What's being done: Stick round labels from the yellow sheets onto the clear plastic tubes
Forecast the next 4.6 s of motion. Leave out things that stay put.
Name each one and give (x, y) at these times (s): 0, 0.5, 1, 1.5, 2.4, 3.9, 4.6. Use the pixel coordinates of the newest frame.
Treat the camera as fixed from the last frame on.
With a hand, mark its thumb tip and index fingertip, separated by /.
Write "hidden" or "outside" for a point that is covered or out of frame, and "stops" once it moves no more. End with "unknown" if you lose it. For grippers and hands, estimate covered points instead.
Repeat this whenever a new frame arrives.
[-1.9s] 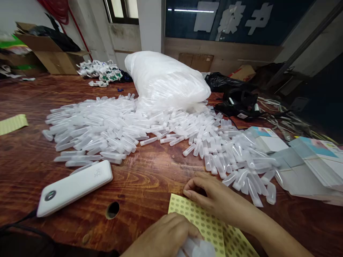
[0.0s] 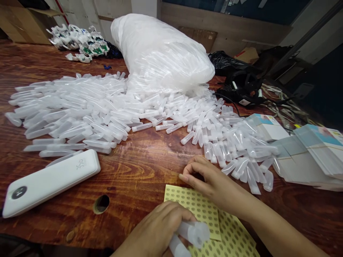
bunch of clear plastic tubes: (189, 236) (181, 231) (180, 232) (180, 236) (147, 127) (171, 199) (167, 214)
left hand: (173, 237)/(192, 228) (186, 231)/(194, 228) (182, 230)/(192, 228) (184, 233)/(194, 229) (148, 132)/(146, 133) (191, 197)/(180, 196) (177, 197)/(180, 202)
right hand: (181, 175)/(187, 183) (203, 216)/(203, 223) (201, 219)/(204, 225) (196, 218)/(195, 205) (185, 181)/(187, 188) (189, 177)/(194, 188) (204, 219)/(201, 227)

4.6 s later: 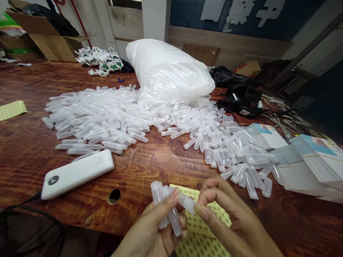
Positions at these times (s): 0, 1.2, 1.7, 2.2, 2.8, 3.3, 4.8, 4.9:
bunch of clear plastic tubes: (170, 205) outside hidden hidden hidden hidden hidden hidden
bunch of clear plastic tubes: hidden hidden hidden hidden (190, 213) (194, 213) (201, 227) (200, 229)
left hand: (179, 192)/(182, 196) outside outside (150, 139)/(146, 140) (192, 214)/(190, 210) (180, 219)/(194, 214) (206, 233)/(200, 227) (206, 237)/(199, 229)

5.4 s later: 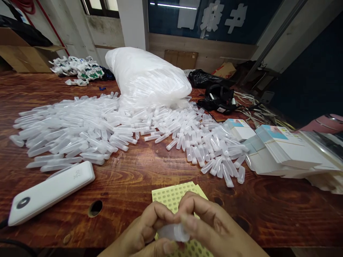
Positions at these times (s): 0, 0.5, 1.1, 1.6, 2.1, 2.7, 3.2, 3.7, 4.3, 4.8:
bunch of clear plastic tubes: (174, 232) (142, 160) (153, 144) (163, 201) (164, 200) (164, 201) (159, 197) (160, 206) stops
left hand: (175, 238)/(175, 230) (141, 161)/(147, 164) (158, 148)/(158, 146) (173, 195)/(168, 190) (173, 195)/(165, 187) (176, 195)/(165, 188) (167, 188)/(164, 185) (166, 197)/(168, 201) (163, 199)/(163, 206) (163, 196)/(162, 206)
right hand: (180, 211)/(180, 230) (182, 198)/(182, 213) (181, 178)/(180, 183) (180, 187)/(178, 187) (173, 188)/(177, 190) (174, 181)/(178, 186) (175, 178)/(182, 188) (181, 207)/(179, 216) (183, 212)/(178, 212) (196, 212)/(178, 209)

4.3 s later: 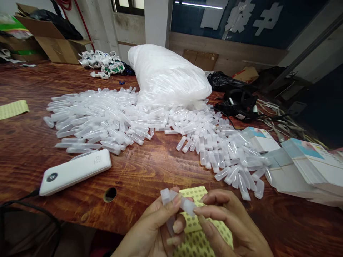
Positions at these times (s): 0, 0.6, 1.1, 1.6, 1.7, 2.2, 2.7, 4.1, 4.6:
bunch of clear plastic tubes: (174, 205) (174, 204) (171, 212) (173, 213) (173, 213) (174, 217) (173, 215) (173, 209) (130, 220)
small yellow label sheet: (189, 209) (189, 209) (189, 209) (189, 209) (189, 209) (189, 209) (189, 209) (189, 209) (140, 174)
left hand: (182, 197)/(177, 204) (182, 195)/(176, 204) (192, 199)/(192, 202) (195, 207)/(193, 219) (196, 208)/(191, 221) (198, 212)/(196, 223) (196, 197)/(198, 212) (176, 187)/(180, 199) (141, 197)/(149, 213)
right hand: (201, 214)/(196, 214) (213, 218)/(196, 210) (212, 225)/(201, 207) unknown

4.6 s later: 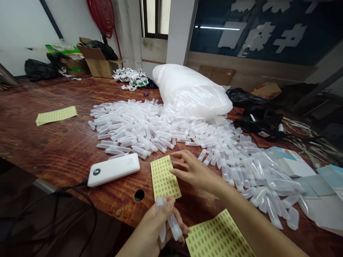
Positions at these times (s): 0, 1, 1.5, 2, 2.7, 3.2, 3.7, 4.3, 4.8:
bunch of clear plastic tubes: (168, 219) hidden hidden (187, 201) (206, 226) (206, 230) (202, 200) (204, 150) (216, 218)
small yellow label sheet: (165, 179) outside outside (229, 227) (213, 216) (212, 215) (217, 216) stops
stack of yellow label sheets: (219, 239) hidden hidden (219, 213) stops
right hand: (172, 171)/(170, 159) outside/(302, 246) outside/(271, 247) unknown

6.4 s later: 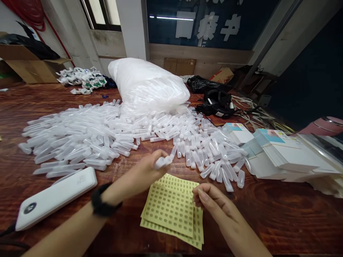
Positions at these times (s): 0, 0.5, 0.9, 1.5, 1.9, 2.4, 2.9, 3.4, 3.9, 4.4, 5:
bunch of clear plastic tubes: (163, 162) (175, 152) (176, 178) (174, 195) (172, 193) (175, 203) (175, 213) (174, 214) (173, 222) (156, 137) (158, 136)
left hand: (169, 166)/(171, 169) (174, 157)/(177, 152) (184, 181)/(184, 180) (184, 202)/(179, 197) (183, 199)/(177, 196) (183, 205)/(187, 205) (181, 220)/(187, 213) (184, 220)/(188, 214) (187, 224)/(189, 226) (165, 142)/(162, 143) (158, 142)/(157, 137)
right hand: (199, 190)/(191, 199) (188, 189)/(189, 192) (183, 192)/(184, 195) (185, 194)/(186, 195) (186, 185)/(190, 190) (192, 190)/(197, 201) (190, 201)/(195, 211) (191, 206)/(195, 214) (185, 209)/(185, 206) (202, 182)/(198, 185) (190, 199)/(191, 198)

